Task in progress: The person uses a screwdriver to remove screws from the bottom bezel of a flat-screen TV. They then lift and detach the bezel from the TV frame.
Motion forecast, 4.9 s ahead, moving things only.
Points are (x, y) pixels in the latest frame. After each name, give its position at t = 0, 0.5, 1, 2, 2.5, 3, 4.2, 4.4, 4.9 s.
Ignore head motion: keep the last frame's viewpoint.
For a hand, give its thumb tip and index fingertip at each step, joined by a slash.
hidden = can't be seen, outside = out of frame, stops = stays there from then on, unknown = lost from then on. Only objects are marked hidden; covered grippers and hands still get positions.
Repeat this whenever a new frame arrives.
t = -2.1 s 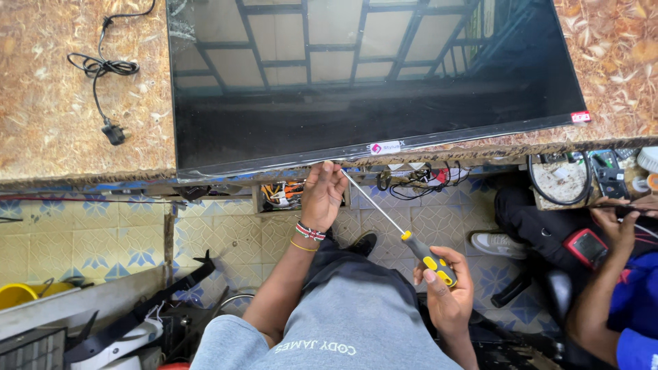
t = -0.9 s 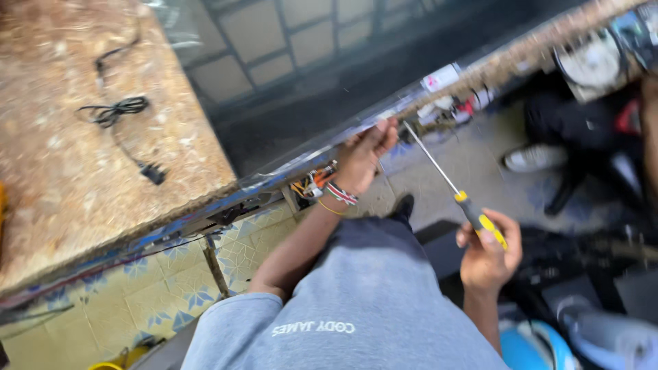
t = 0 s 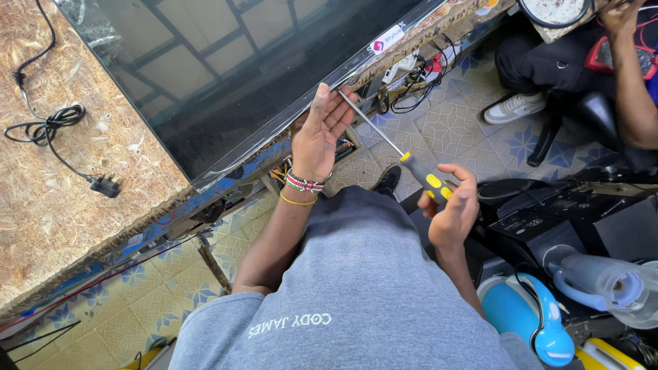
yellow and grey screwdriver: (407, 158) (404, 156) (403, 159) (404, 156) (408, 151) (411, 151) (464, 155) (478, 153) (459, 148)
flat-screen TV: (236, 51) (236, 51) (236, 51) (236, 51) (236, 51) (236, 51) outside outside outside
left hand: (326, 89)/(344, 90) (321, 88)/(341, 87) (328, 92)/(338, 90) (333, 97)/(340, 92) (335, 96)/(342, 91) (344, 98)/(341, 89) (328, 99)/(336, 93) (330, 95)/(336, 92) (305, 100)/(313, 100)
right hand: (470, 192)/(443, 167) (458, 187)/(437, 170) (453, 191)/(433, 177) (447, 185)/(444, 171) (444, 180)/(451, 165) (441, 183)/(458, 165) (494, 189)/(494, 174) (509, 187)/(509, 173) (492, 180)/(491, 165)

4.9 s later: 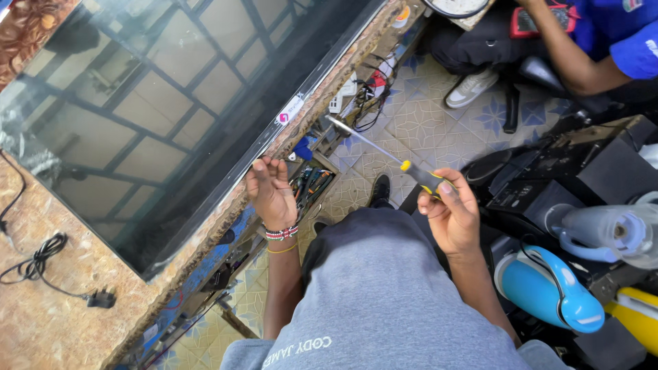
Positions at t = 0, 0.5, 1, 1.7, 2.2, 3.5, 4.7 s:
yellow and grey screwdriver: (405, 165) (400, 159) (399, 161) (381, 167) (369, 187) (316, 216) (309, 224)
flat-screen TV: (170, 103) (63, 207) stops
left hand: (258, 166)/(264, 163) (245, 171)/(251, 161) (246, 172)/(250, 163) (242, 173)/(248, 169) stops
right hand: (444, 186)/(439, 172) (437, 177)/(432, 163) (435, 180)/(430, 166) (417, 183)/(413, 171) (384, 226)/(368, 216) (329, 232)/(320, 229) (306, 230)/(301, 232)

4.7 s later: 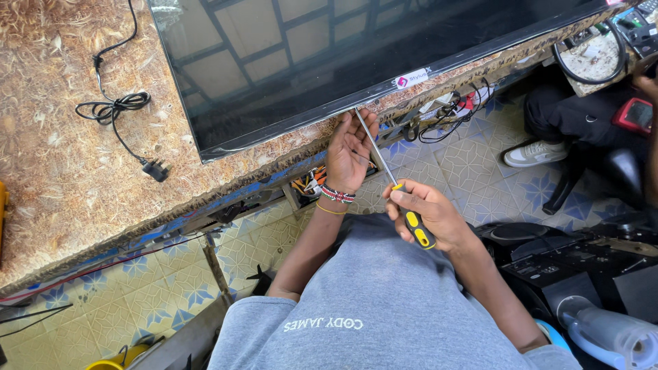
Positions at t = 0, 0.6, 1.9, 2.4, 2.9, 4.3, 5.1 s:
left hand: (349, 119)/(353, 113) (349, 119)/(356, 113) (349, 113)/(360, 109) (350, 114)/(362, 110) (353, 116)/(356, 113) (356, 108)/(356, 108) (355, 111)/(354, 106)
right hand: (394, 194)/(384, 194) (387, 187)/(392, 186) (372, 155)/(358, 169) (372, 162)/(365, 171) (376, 152)/(375, 158) (366, 148)/(374, 147) (369, 149)/(376, 148)

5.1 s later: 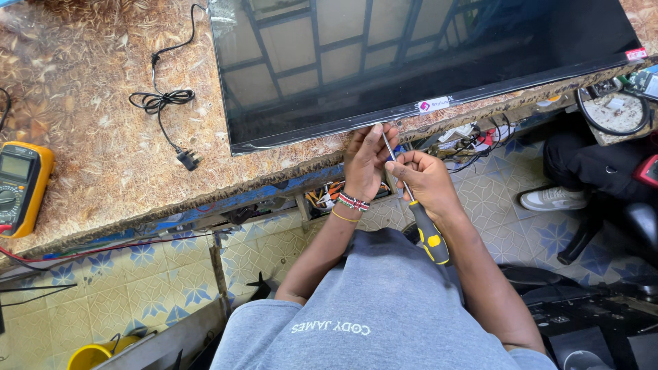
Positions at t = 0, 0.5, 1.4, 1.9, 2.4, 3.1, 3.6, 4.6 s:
yellow and grey screwdriver: (413, 202) (419, 226) (425, 235) (438, 236) (470, 251) hidden hidden (468, 256)
left hand: (379, 128)/(379, 124) (380, 128)/(380, 125) (378, 128)/(379, 126) (379, 130)/(380, 123) (375, 127)/(378, 126) (375, 129)/(377, 128) (378, 129)/(380, 127) (436, 127)/(447, 126)
right hand: (388, 165)/(394, 165) (392, 190)/(397, 188) (396, 201)/(399, 198) (415, 198)/(416, 196) (459, 216)/(457, 217) (443, 271)/(441, 274) (451, 264)/(449, 266) (481, 232)/(470, 229)

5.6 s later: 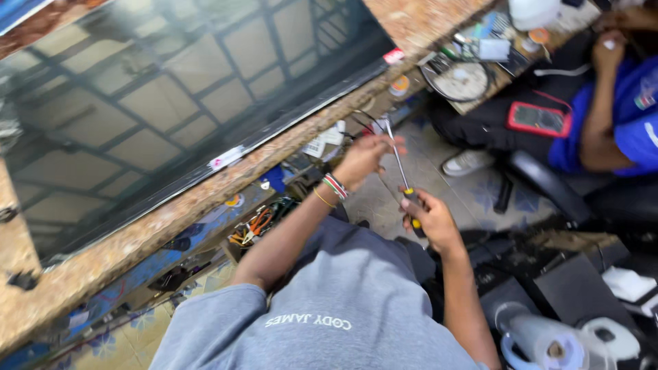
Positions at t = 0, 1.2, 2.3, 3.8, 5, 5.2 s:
yellow and grey screwdriver: (408, 191) (458, 127) (457, 150) (453, 155) (452, 155) (459, 152)
flat-screen TV: (180, 92) (176, 100) (219, 88) (225, 85) (217, 91) (217, 90)
left hand: (391, 144)/(402, 143) (383, 52)/(376, 68) (393, 73)/(404, 72) (389, 84)/(412, 90) stops
right hand: (402, 202)/(399, 190) (482, 161)/(490, 147) (497, 186)/(478, 186) (468, 187)/(487, 182) (497, 187)/(476, 177) (483, 187)/(499, 180)

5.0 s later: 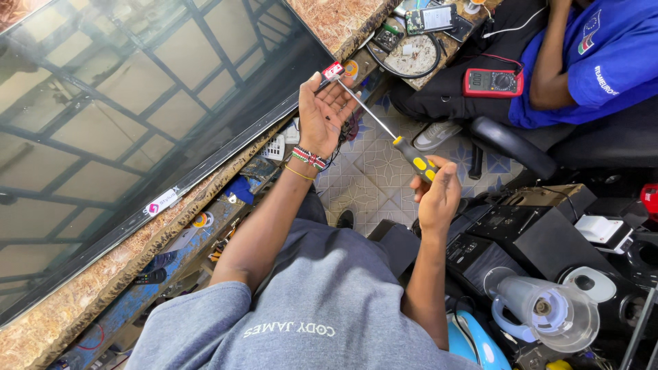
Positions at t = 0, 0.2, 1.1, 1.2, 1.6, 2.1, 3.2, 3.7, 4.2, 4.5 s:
yellow and grey screwdriver: (398, 141) (403, 137) (395, 142) (394, 142) (396, 143) (398, 151) (329, 197) (310, 204) (296, 214) (289, 221)
flat-screen TV: (123, 118) (123, 116) (128, 120) (127, 120) (130, 119) (128, 118) (115, 143) stops
left hand: (318, 78)/(343, 76) (319, 78)/(346, 75) (318, 75)/(345, 71) (318, 76)/(345, 72) (319, 75)/(346, 72) (325, 77)/(342, 70) (268, 150)/(270, 135) (227, 171)/(234, 155) (219, 173)/(226, 158) (215, 175)/(224, 159)
right hand: (446, 167)/(426, 158) (432, 170)/(447, 159) (440, 171)/(419, 160) (432, 172)/(430, 156) (416, 177)/(430, 161) (423, 181)/(430, 171) (349, 217)/(341, 205) (328, 225)/(327, 208) (311, 237)/(308, 212) (302, 245)/(302, 221)

